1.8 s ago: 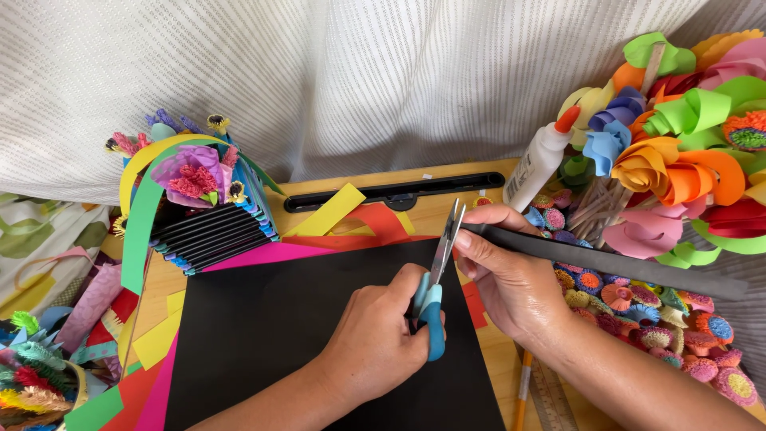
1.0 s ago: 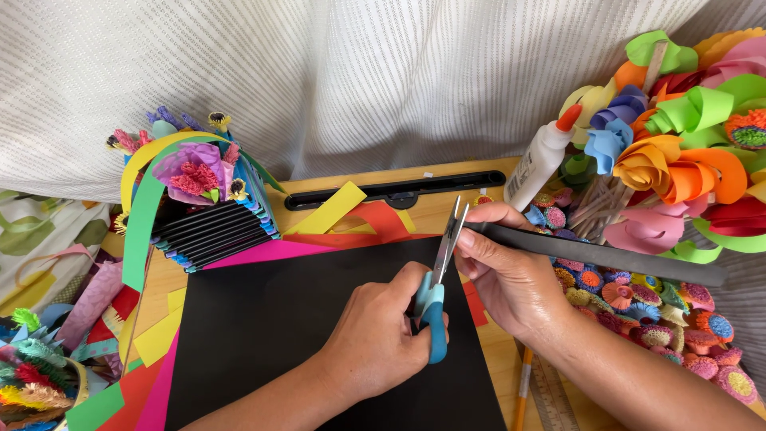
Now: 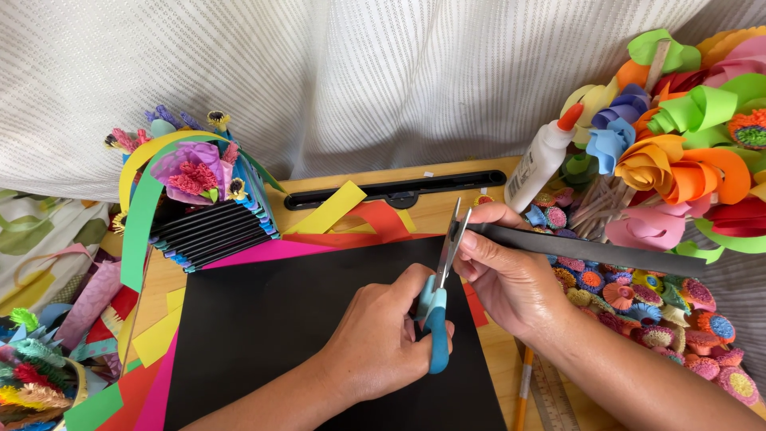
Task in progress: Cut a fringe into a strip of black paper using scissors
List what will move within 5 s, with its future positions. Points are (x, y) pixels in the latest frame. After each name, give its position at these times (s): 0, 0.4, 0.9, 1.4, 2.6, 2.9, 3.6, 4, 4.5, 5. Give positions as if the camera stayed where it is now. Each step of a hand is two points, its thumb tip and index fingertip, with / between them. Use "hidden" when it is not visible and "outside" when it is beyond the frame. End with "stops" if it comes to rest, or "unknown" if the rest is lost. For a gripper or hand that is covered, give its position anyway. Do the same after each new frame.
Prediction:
black paper strip: (583, 250) (585, 253) (588, 251) (591, 253) (588, 251) (590, 252) (587, 251) (593, 257) (588, 251) (598, 261)

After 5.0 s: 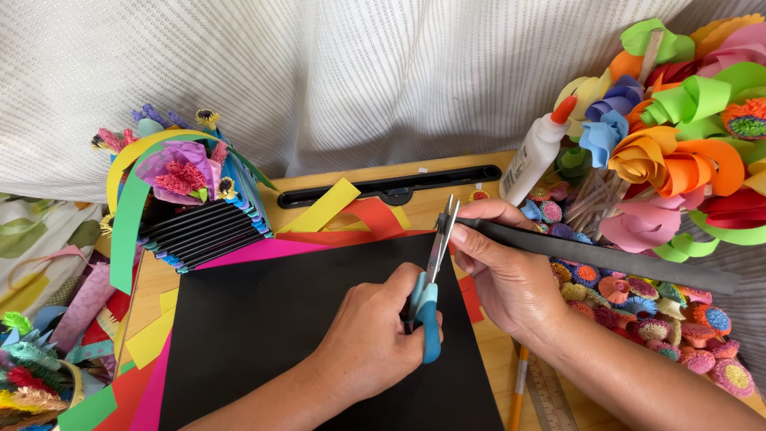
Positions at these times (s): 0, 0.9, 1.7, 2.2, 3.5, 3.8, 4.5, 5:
black paper strip: (591, 255) (585, 251) (578, 248) (575, 249) (566, 245) (566, 242) (568, 245) (574, 250)

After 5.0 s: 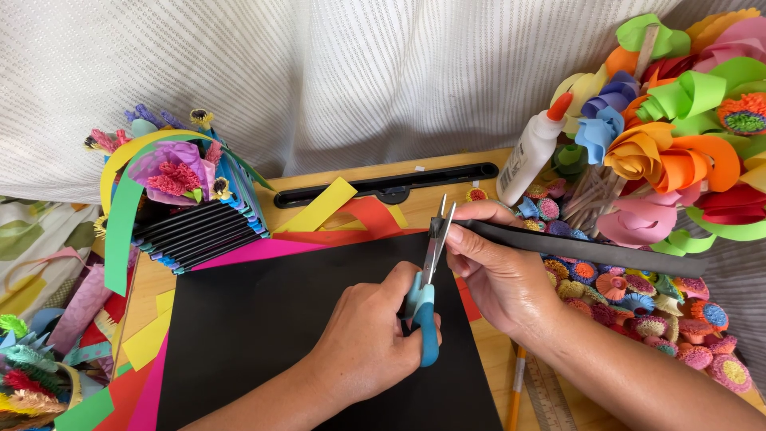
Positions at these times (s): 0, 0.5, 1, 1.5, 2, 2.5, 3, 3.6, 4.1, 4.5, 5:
black paper strip: (571, 248) (587, 258) (570, 247) (578, 252) (568, 248) (585, 255) (589, 247) (571, 245) stops
left hand: (436, 325)/(422, 302) (434, 324)/(422, 304) (439, 329)/(422, 306) (436, 324)/(422, 306) (440, 327)/(423, 307) (436, 328)/(424, 292) (428, 325)/(425, 286) (429, 320)/(419, 289) (430, 322)/(420, 289) (432, 324)/(417, 295) (433, 323)/(416, 302)

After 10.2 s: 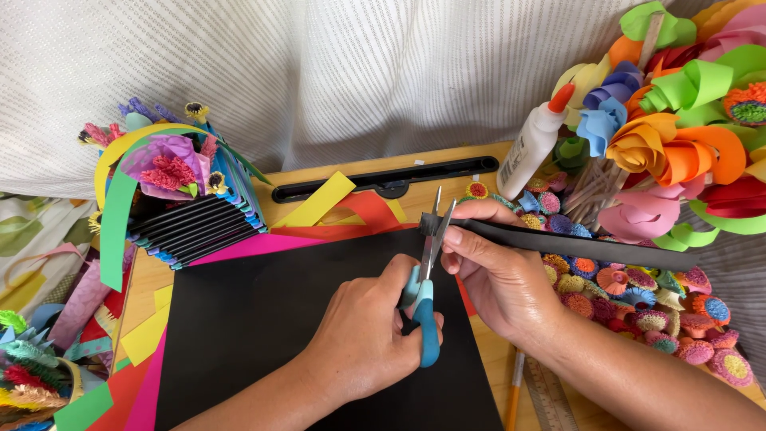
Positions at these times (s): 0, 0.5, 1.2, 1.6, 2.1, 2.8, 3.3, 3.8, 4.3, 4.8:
black paper strip: (563, 244) (566, 243) (564, 244) (575, 249) (572, 249) (575, 251) (577, 252) (569, 248) (564, 245) (562, 244)

